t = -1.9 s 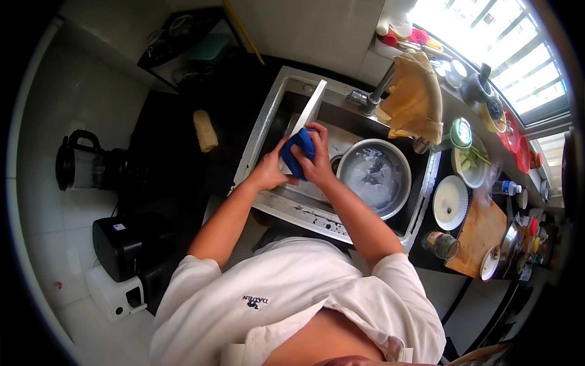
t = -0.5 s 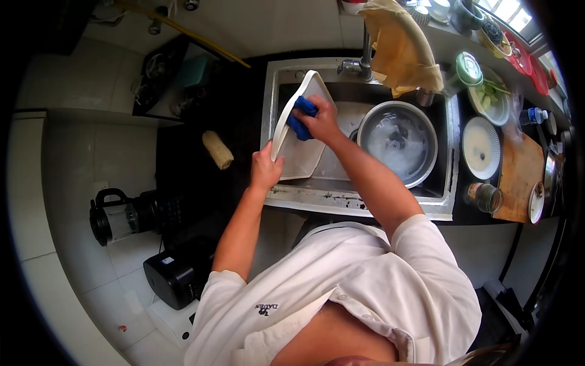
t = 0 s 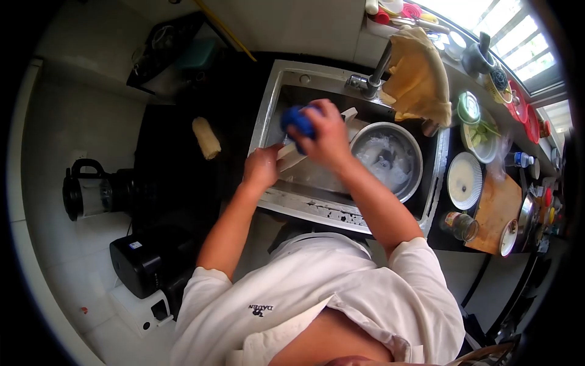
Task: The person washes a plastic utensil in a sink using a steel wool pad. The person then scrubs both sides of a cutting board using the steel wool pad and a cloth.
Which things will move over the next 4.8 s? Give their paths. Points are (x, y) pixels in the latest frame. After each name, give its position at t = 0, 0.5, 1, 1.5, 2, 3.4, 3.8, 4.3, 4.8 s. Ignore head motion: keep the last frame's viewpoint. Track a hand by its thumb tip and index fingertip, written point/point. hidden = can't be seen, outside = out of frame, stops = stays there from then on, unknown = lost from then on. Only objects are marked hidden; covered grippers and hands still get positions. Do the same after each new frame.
white and steel cutting board: (309, 151) (310, 143) (323, 144) (291, 153) (297, 151) (255, 131) (252, 132) stops
blue cloth: (297, 124) (350, 109) (338, 121) (310, 126) (344, 131) (268, 121) (283, 135) (242, 186) (278, 162)
left hand: (280, 161)/(280, 146) (287, 158)/(281, 154) (313, 145)/(305, 138) (259, 169)/(255, 161) (254, 168)/(249, 163) (218, 154)/(215, 147) (213, 154)/(209, 148) stops
right hand: (299, 130)/(305, 116) (350, 98)/(350, 96) (340, 109)/(336, 111) (310, 115)/(315, 112) (349, 118)/(342, 119) (263, 122)/(274, 112) (280, 132)/(291, 133) (243, 203)/(237, 194) (275, 174)/(276, 158)

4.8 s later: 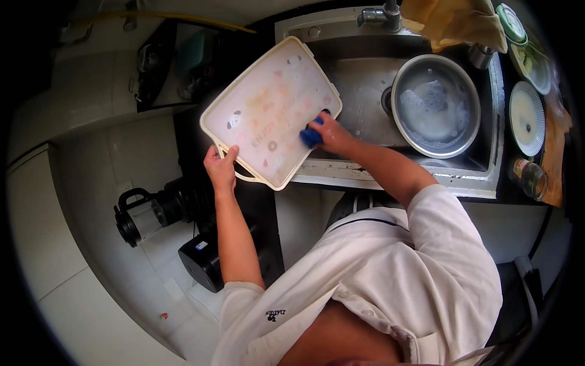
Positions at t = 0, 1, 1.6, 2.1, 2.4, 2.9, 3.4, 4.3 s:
white and steel cutting board: (271, 113) (325, 113) (343, 146) (329, 131) (332, 112) (316, 120) (322, 123) (314, 159)
blue cloth: (314, 132) (424, 118) (426, 116) (390, 108) (314, 130) (352, 102) (307, 88) (463, 152)
left hand: (235, 147)/(230, 143) (284, 143)/(279, 142) (312, 188)/(306, 190) (312, 166)/(310, 163) (303, 153)/(300, 154) (294, 154)/(294, 154) (300, 156)/(301, 156) (316, 146)/(270, 134)
right hand: (315, 145)/(310, 128) (424, 126)/(428, 108) (429, 117)/(426, 104) (393, 111)/(388, 100) (316, 141)/(310, 122) (347, 100)/(357, 101) (309, 94)/(315, 86) (466, 138)/(463, 133)

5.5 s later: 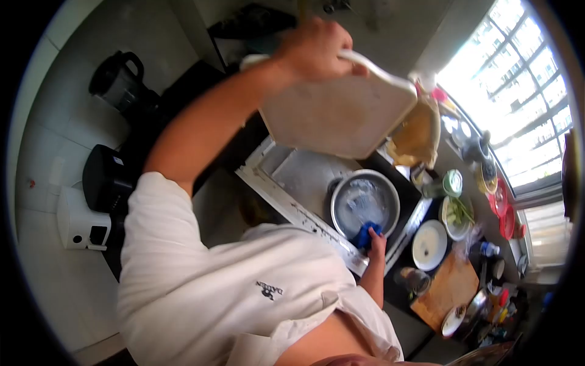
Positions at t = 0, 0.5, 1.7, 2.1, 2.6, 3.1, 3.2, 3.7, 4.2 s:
white and steel cutting board: (329, 110) (329, 115) (330, 131) (321, 131) (299, 122) (303, 121) (307, 123) (313, 123) (284, 77)
left hand: (363, 75)/(340, 59) (363, 83)/(340, 65) (359, 87)/(330, 68) (346, 84)/(327, 67) (341, 61)/(328, 45) (327, 56)/(329, 53) (327, 54)/(330, 56) (336, 66)/(333, 53) (281, 16)/(277, 7)

